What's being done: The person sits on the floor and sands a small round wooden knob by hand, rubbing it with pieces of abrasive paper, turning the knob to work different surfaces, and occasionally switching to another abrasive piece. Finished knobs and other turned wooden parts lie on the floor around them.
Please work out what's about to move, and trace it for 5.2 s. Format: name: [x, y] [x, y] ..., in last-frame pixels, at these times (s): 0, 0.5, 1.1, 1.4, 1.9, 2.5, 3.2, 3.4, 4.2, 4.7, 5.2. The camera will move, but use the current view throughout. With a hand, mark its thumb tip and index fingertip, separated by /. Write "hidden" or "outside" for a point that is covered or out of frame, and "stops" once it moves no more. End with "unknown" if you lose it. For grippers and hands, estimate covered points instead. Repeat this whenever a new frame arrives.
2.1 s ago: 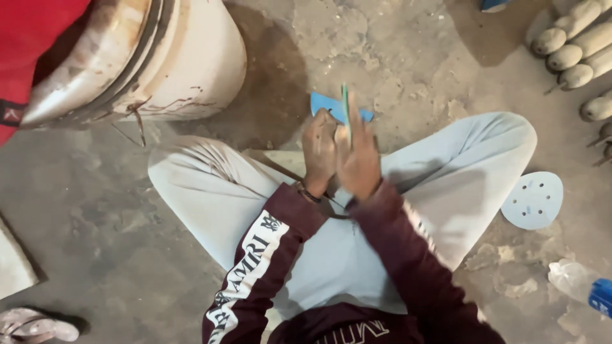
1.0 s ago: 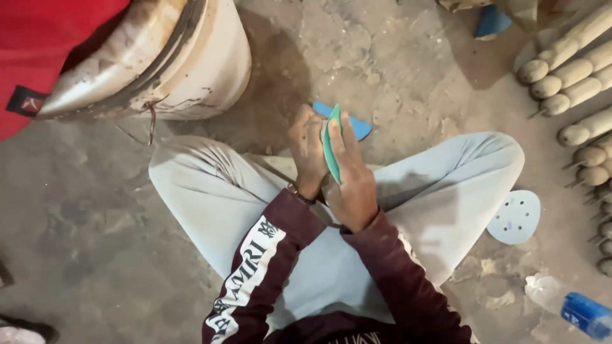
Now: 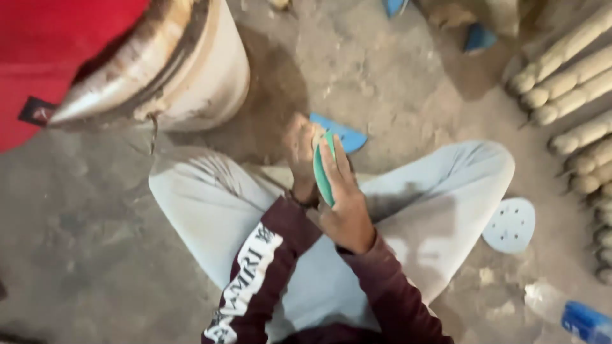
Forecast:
round wooden knob: [318, 139] [324, 135] [344, 122] [338, 135] [335, 131] [336, 145] [341, 142] [328, 134] [354, 147] [334, 143] [340, 139]
folded green sandpaper disc: [323, 170] [333, 169] [358, 126] [350, 146] [342, 148] [350, 150] [353, 153] [340, 179] [365, 141] [342, 166] [349, 138]
left hand: [323, 126]/[324, 132] [323, 125]/[325, 134] [318, 116]/[318, 123] [327, 115]/[334, 124] [322, 113]/[325, 129] [330, 125]/[333, 137] [335, 125]/[338, 130] [327, 119]/[335, 125] [341, 120]/[350, 135] [330, 118]/[337, 132] [330, 118]/[328, 133]
right hand: [335, 188]/[331, 131] [333, 179]/[339, 120] [342, 178]/[356, 113] [345, 175]/[355, 118] [340, 181]/[350, 126] [346, 183]/[352, 131] [355, 185]/[354, 125] [350, 194]/[351, 136] [349, 171]/[366, 118] [339, 181]/[355, 130] [343, 177]/[346, 128]

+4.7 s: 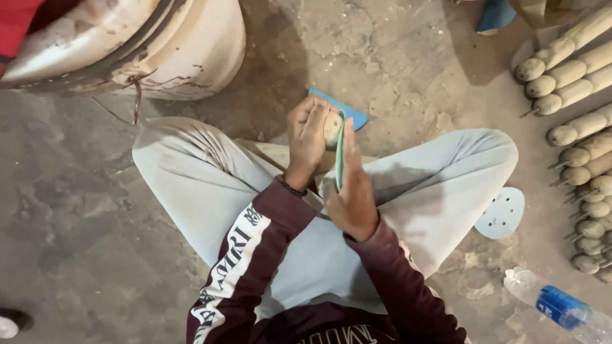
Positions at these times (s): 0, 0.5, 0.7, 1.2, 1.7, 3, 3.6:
round wooden knob: [332, 129] [338, 126] [329, 132] [327, 118] [344, 124] [310, 107] [328, 104]
folded green sandpaper disc: [340, 153] [350, 124] [340, 144] [338, 119] [354, 122] [325, 150] [333, 137]
left hand: [330, 102]/[336, 118] [328, 103]/[326, 118] [325, 103]/[322, 119] [319, 100]/[329, 109] [341, 105]/[343, 119] [303, 88]/[310, 93] [316, 92]/[323, 92]
right hand: [337, 169]/[358, 116] [341, 165]/[349, 114] [336, 166]/[343, 112] [336, 150]/[346, 90] [339, 136]/[361, 94] [323, 172]/[330, 122] [321, 163]/[340, 111]

